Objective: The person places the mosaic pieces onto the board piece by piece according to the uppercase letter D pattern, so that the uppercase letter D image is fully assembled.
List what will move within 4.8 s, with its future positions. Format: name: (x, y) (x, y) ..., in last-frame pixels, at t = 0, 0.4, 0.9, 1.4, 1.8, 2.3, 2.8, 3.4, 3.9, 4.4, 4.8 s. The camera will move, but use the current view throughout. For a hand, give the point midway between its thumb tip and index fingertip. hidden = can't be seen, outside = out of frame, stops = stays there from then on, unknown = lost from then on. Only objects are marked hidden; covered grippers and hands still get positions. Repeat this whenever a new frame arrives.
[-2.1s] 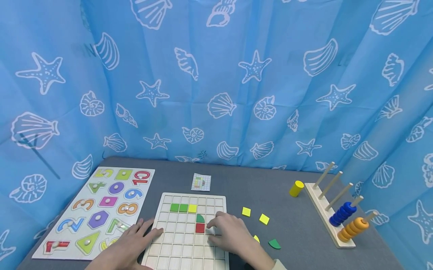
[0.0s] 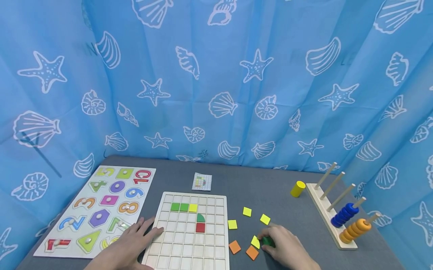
green quarter-circle tile: (268, 241) (267, 241) (255, 236) (225, 235) (205, 237) (200, 238) stops
right hand: (264, 246) (264, 245) (254, 240) (223, 239) (205, 243) (198, 243) (200, 241) (208, 234) (235, 236) (257, 245) (261, 248)

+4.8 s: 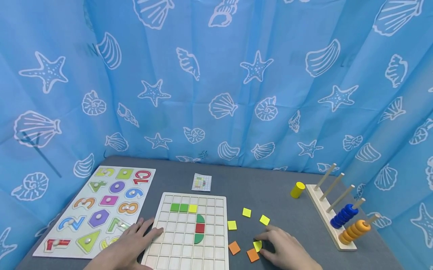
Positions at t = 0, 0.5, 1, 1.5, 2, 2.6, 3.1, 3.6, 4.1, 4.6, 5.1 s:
yellow quarter-circle tile: (257, 245) (257, 245) (257, 244) (237, 234) (205, 240) (188, 249) stops
right hand: (261, 249) (257, 250) (255, 248) (236, 238) (204, 245) (187, 254) (191, 252) (191, 251) (212, 242) (243, 241) (241, 252)

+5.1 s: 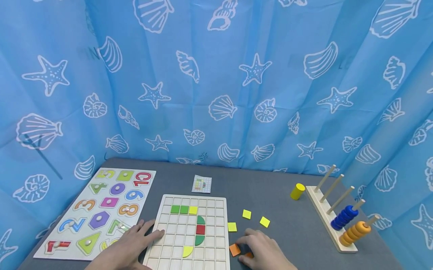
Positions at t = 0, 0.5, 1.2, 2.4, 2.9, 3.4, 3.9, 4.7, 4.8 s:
orange square tile: (235, 250) (234, 250) (235, 248) (190, 245) (178, 249) stops
right hand: (241, 254) (236, 254) (234, 252) (191, 248) (180, 252) (180, 258) (179, 254) (224, 245) (230, 246)

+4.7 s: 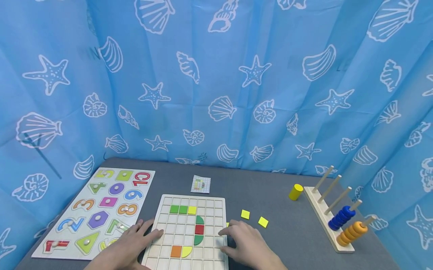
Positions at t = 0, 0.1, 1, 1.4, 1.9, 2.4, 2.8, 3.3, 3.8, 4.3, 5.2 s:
orange square tile: hidden hidden (246, 259) (244, 259) (225, 249) (197, 245) (175, 250) (164, 250) stops
right hand: (223, 245) (229, 246) (247, 263) (244, 262) (224, 253) (197, 249) (175, 251) (165, 253) (169, 255) (169, 254) (198, 240)

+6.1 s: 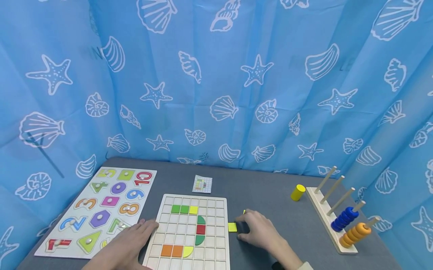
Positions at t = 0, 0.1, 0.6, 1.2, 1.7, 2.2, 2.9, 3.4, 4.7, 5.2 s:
yellow square tile: (232, 227) (232, 227) (232, 228) (234, 228) (218, 221) (189, 225) (169, 236) stops
right hand: (240, 231) (239, 231) (236, 230) (237, 232) (221, 224) (192, 228) (170, 239) (172, 241) (237, 212) (249, 216)

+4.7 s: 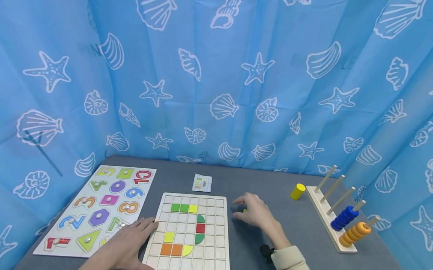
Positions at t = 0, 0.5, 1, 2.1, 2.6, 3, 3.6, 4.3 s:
yellow square tile: (245, 211) (246, 213) (247, 213) (229, 208) (196, 212) (176, 222) (171, 226) (171, 226)
right hand: (237, 211) (249, 215) (248, 215) (231, 211) (200, 214) (178, 224) (172, 228) (178, 223)

